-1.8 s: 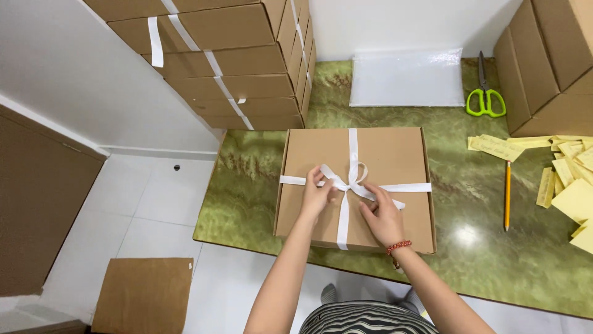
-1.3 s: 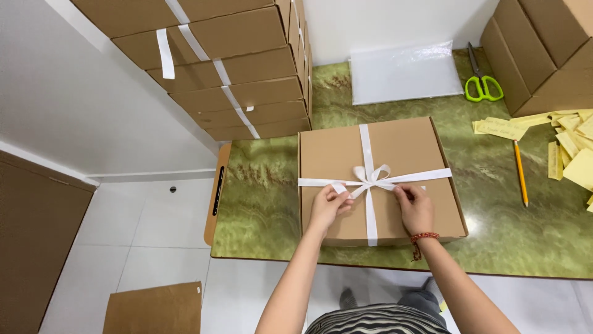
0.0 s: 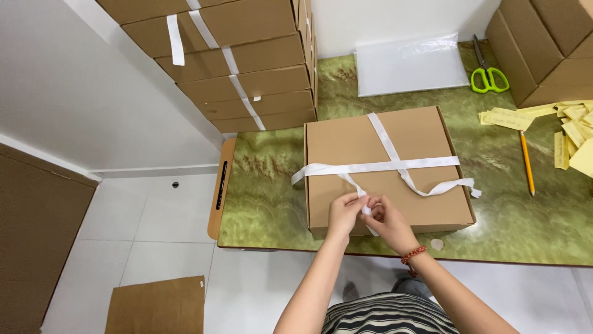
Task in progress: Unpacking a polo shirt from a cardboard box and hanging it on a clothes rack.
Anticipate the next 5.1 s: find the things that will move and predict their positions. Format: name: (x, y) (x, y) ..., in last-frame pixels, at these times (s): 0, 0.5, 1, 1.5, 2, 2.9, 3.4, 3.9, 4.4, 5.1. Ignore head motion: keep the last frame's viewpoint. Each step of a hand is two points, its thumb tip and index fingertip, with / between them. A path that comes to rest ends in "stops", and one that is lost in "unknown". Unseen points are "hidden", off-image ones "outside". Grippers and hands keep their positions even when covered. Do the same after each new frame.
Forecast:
white ribbon: (389, 167) (390, 168) (387, 169) (409, 165) (401, 162) (409, 158) (400, 168) (401, 162) (438, 138) (393, 159)
left hand: (368, 196)/(363, 192) (324, 163)/(325, 160) (279, 176)/(281, 171) (344, 164)/(351, 160) (397, 134)/(399, 124) (401, 122)/(396, 115) (386, 120)/(373, 119) (398, 127)/(390, 130) (428, 76)/(428, 78) (340, 133)/(319, 124)
right hand: (363, 220)/(369, 208) (405, 195)/(392, 187) (427, 168)/(399, 177) outside/(574, 143) (564, 145)/(557, 138) (443, 136)/(433, 124) stops

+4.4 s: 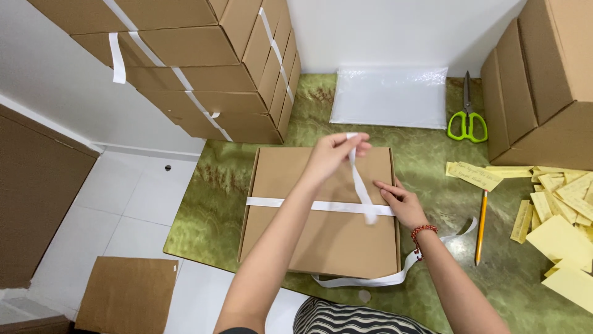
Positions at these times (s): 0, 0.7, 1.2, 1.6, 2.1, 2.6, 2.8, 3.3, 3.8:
brown cardboard mailer box: (321, 212) (329, 208) (327, 212) (331, 208) (330, 224) (304, 244) (287, 260) (303, 284) (385, 245)
white ribbon: (361, 204) (328, 207) (328, 207) (328, 207) (328, 207) (313, 219) (310, 214) (235, 198) (275, 187)
left hand: (359, 137)/(364, 136) (282, 170)/(265, 154) (251, 224)/(255, 231) (257, 218)/(258, 223) (274, 247)/(259, 227) (285, 233)/(280, 222) (292, 233)/(285, 226) (213, 182)/(212, 177) (240, 185)/(242, 179)
right hand: (380, 193)/(376, 179) (383, 190)/(379, 177) (402, 216)/(418, 202) (395, 268)/(410, 265) (343, 267)/(367, 272) (353, 273)/(368, 263) (336, 277)/(367, 269) (368, 306)/(376, 283) (457, 288)/(452, 276)

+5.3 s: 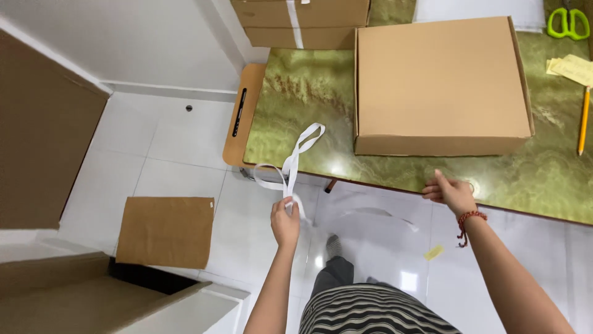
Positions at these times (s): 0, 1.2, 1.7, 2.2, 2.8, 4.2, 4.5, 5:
white ribbon: (291, 172) (315, 271) (302, 253) (300, 275) (299, 258) (282, 260) (288, 269) (302, 269)
left hand: (295, 205)/(292, 200) (305, 233)/(301, 225) (287, 249)/(289, 231) (274, 269)/(290, 248) (285, 264)/(298, 252) (260, 256)/(275, 232) (261, 249)/(288, 237) (283, 265)/(325, 267)
right hand: (436, 169)/(429, 183) (324, 242)/(318, 244) (328, 233)/(298, 248) (310, 249)/(287, 242) (304, 252)/(281, 237) (288, 273)/(275, 262) (283, 281)/(277, 277) (318, 244)/(281, 226)

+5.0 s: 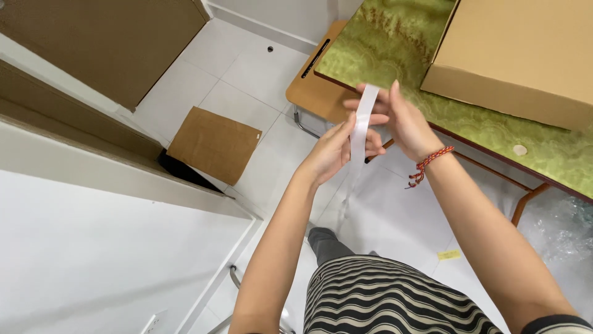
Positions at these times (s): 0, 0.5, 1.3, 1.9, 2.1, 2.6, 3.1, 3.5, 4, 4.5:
white ribbon: (361, 125) (331, 137) (372, 136) (375, 172) (361, 171) (354, 152) (408, 165) (526, 142) outside outside
left hand: (351, 108)/(382, 127) (307, 79)/(330, 71) (319, 135)/(355, 138) (370, 159)/(393, 166) (364, 136)/(381, 131) (341, 101)/(351, 87) (365, 115)/(368, 103) (491, 81)/(504, 81) outside/(586, 161) outside
right hand: (397, 79)/(356, 87) (360, 176)/(348, 186) (380, 115)/(354, 110) (395, 135)/(381, 138) (384, 156)/(368, 162) (376, 174)/(359, 195) (443, 202)/(437, 211) (541, 208)/(533, 204) outside outside

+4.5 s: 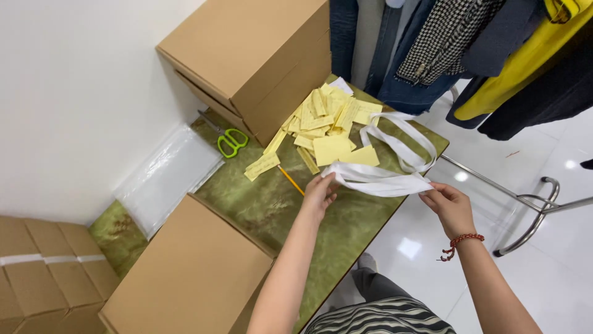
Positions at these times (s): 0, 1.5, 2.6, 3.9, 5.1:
brown cardboard mailer box: (190, 274) (199, 290) outside outside outside
left hand: (335, 173)/(331, 175) outside outside outside outside
right hand: (424, 190)/(425, 184) (252, 243)/(256, 229) (232, 277)/(235, 268) (240, 298)/(231, 278) (236, 289)/(200, 282)

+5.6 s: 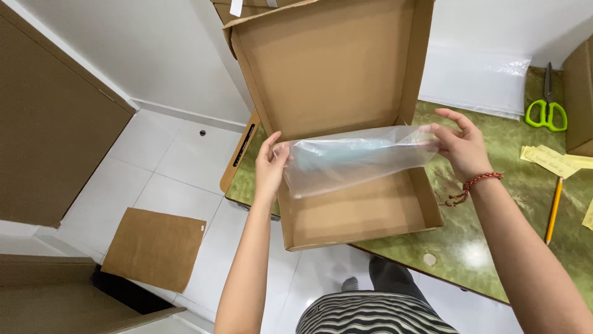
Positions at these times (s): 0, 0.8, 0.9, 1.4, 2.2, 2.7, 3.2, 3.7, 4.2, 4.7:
clear plastic bag with rolled blue polo shirt: (352, 160) (373, 234) (380, 236) (385, 237) (377, 234) (376, 236) (378, 237) (381, 242) (384, 244) (388, 242)
left hand: (286, 150)/(280, 134) (316, 298)/(317, 299) (324, 302)/(324, 304) (342, 313)/(341, 325) (342, 311)/(347, 327) (314, 315)/(319, 333) (317, 317)/(319, 333) (319, 317)/(322, 332) (321, 320)/outside (330, 323)/(329, 332)
right hand: (435, 128)/(437, 112) (509, 282)/(470, 262) (496, 295)/(457, 281) (354, 323)/(348, 331) (365, 308)/(362, 328) (467, 285)/(462, 296) (444, 295)/(438, 291) (404, 318)/(402, 292) (401, 321)/(397, 299) (418, 292)/(404, 293)

